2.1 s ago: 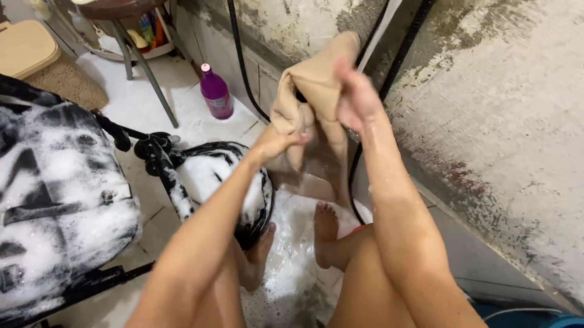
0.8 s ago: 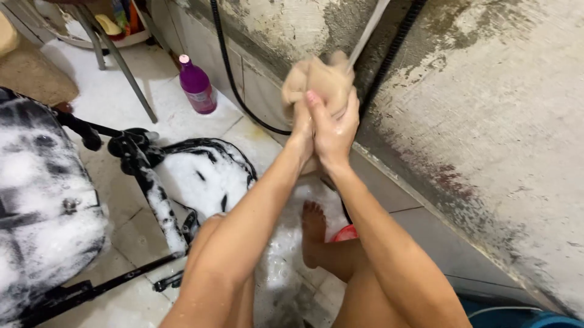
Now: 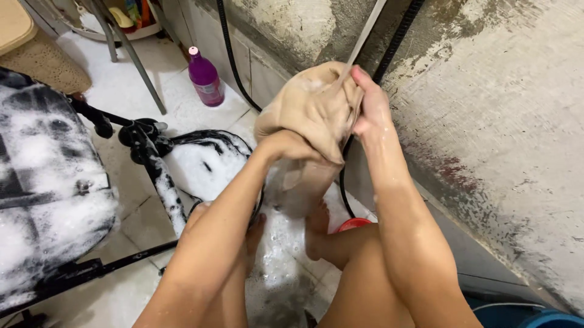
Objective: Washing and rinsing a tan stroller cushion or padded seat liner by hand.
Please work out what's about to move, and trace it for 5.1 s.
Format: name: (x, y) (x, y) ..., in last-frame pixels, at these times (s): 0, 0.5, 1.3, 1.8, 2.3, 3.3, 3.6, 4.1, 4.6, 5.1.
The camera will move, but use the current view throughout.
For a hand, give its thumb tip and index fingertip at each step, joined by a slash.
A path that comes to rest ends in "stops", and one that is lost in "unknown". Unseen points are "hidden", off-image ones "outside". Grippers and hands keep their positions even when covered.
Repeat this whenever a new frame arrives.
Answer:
tan padded stroller seat liner: (308, 128) (301, 129) (345, 113) (296, 128) (309, 144) (306, 141) (308, 140) (313, 152) (296, 152) (295, 140)
left hand: (325, 125)/(330, 117) (264, 81)/(285, 78) (323, 74)/(333, 75) (300, 66)/(310, 75) (313, 61)/(306, 92) (300, 84)/(294, 90) (295, 79)/(309, 77) (308, 77)/(319, 79) (307, 100)/(307, 83) (294, 93)/(286, 55)
right hand: (357, 67)/(347, 64) (329, 106)/(324, 76) (316, 82)/(325, 83) (312, 93)/(315, 83) (352, 170)/(346, 175) (330, 115)/(328, 97) (288, 98)/(298, 80) (316, 73)/(324, 84) (302, 92)/(295, 66) (307, 117)/(312, 80)

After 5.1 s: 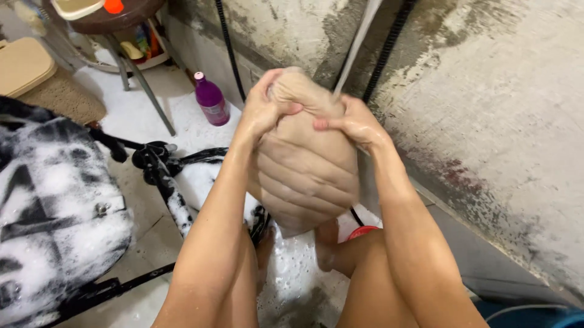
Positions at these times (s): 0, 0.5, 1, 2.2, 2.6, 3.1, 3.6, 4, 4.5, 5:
tan padded stroller seat liner: (303, 153) (309, 166) (301, 162) (293, 122) (299, 137) (292, 124) (284, 126) (301, 125) (290, 130) (295, 141)
left hand: (300, 109)/(292, 73) (317, 87)/(329, 77) (325, 83)/(329, 93) (284, 85)/(303, 84) (292, 101)/(311, 95) (298, 79)/(305, 76) (276, 96)/(281, 93) (284, 75)/(295, 78) (299, 80)/(315, 92) (313, 122)/(314, 114)
right hand: (314, 130)/(317, 95) (314, 104)/(334, 97) (333, 86)/(336, 93) (319, 128)/(317, 129) (307, 82)/(318, 71) (309, 75)/(304, 88) (307, 117)/(309, 85) (320, 96)/(334, 79) (302, 94)/(309, 99) (340, 59)/(327, 73)

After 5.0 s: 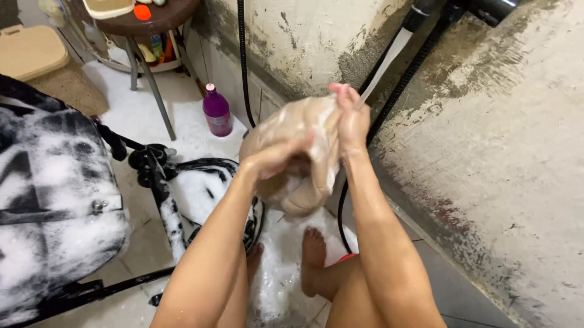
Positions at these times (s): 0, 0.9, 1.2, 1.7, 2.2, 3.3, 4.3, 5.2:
tan padded stroller seat liner: (297, 153) (313, 166) (317, 174) (322, 182) (297, 184) (310, 172) (316, 167) (298, 176)
left hand: (316, 137)/(316, 130) (278, 137)/(280, 137) (289, 166)/(268, 168) (312, 151)/(299, 105) (274, 108)/(269, 108) (312, 108)/(310, 115) (321, 97)/(303, 108) (327, 144)/(312, 91)
right hand: (346, 84)/(333, 94) (352, 128)/(356, 133) (339, 135)/(342, 132) (367, 119)/(362, 122) (306, 165)/(311, 125) (316, 115)/(331, 122) (339, 116)/(353, 97) (321, 100)/(313, 99)

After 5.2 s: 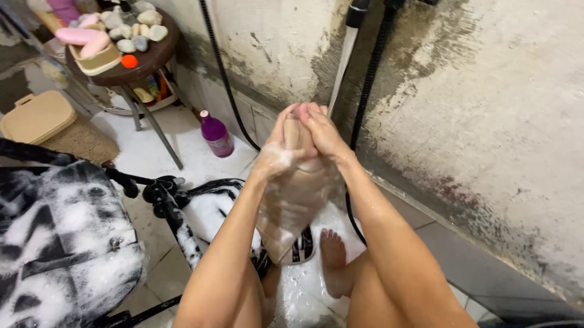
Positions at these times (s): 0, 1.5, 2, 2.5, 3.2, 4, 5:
tan padded stroller seat liner: (295, 187) (309, 178) (311, 182) (300, 183) (304, 207) (296, 216) (295, 205)
left hand: (315, 152)/(292, 104) (320, 125)/(303, 96) (307, 126)/(317, 130) (310, 121)/(319, 125) (294, 187)/(301, 158) (302, 213)/(295, 195) (282, 172)/(289, 172)
right hand: (304, 110)/(298, 111) (326, 127)/(334, 104) (315, 123)/(317, 107) (315, 117)/(316, 122) (321, 164)/(320, 153) (274, 225)/(279, 204) (301, 212)/(296, 198)

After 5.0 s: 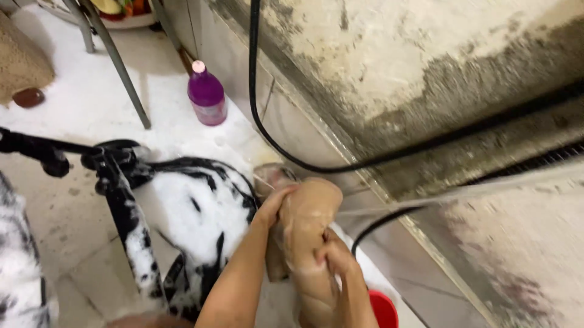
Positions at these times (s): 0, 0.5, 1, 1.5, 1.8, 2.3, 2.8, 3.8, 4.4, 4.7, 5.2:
tan padded stroller seat liner: (306, 237) (316, 240) (329, 213) (352, 286) (323, 302) (305, 291) (312, 291) (295, 240) (356, 245) (371, 266) (404, 266)
left hand: (295, 187)/(301, 185) (314, 197)/(311, 189) (346, 195)/(342, 198) (393, 253)/(362, 190) (350, 221)/(350, 222) (371, 191)/(380, 200) (399, 176)/(406, 177) (318, 235)/(306, 223) (313, 177)/(282, 166) (304, 193)/(288, 195) (346, 151)/(349, 138)
right hand: (317, 256)/(309, 228) (310, 216)/(337, 199) (359, 194)/(352, 191) (433, 205)/(431, 167) (394, 218)/(380, 205) (435, 169)/(421, 207) (427, 194)/(420, 206) (325, 212)/(322, 203) (460, 280)/(450, 234) (497, 317)/(492, 265) (545, 292)/(509, 253)

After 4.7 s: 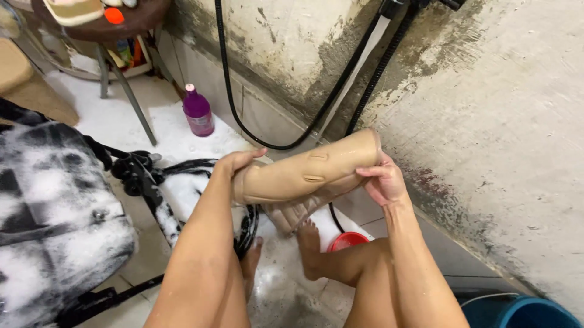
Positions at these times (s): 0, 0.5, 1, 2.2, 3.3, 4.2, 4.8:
tan padded stroller seat liner: (308, 178) (311, 154) (317, 158) (295, 168) (306, 166) (308, 175) (290, 187)
left hand: (264, 146)/(257, 157) (261, 89)/(265, 86) (263, 92)/(268, 90) (310, 123)/(301, 95) (313, 125)/(318, 121) (294, 156)/(319, 125) (320, 135)/(320, 137)
right hand: (361, 169)/(359, 146) (384, 152)/(379, 147) (389, 163)/(386, 149) (323, 124)/(323, 115) (345, 172)/(348, 159) (335, 152)/(328, 133) (315, 161)/(317, 136)

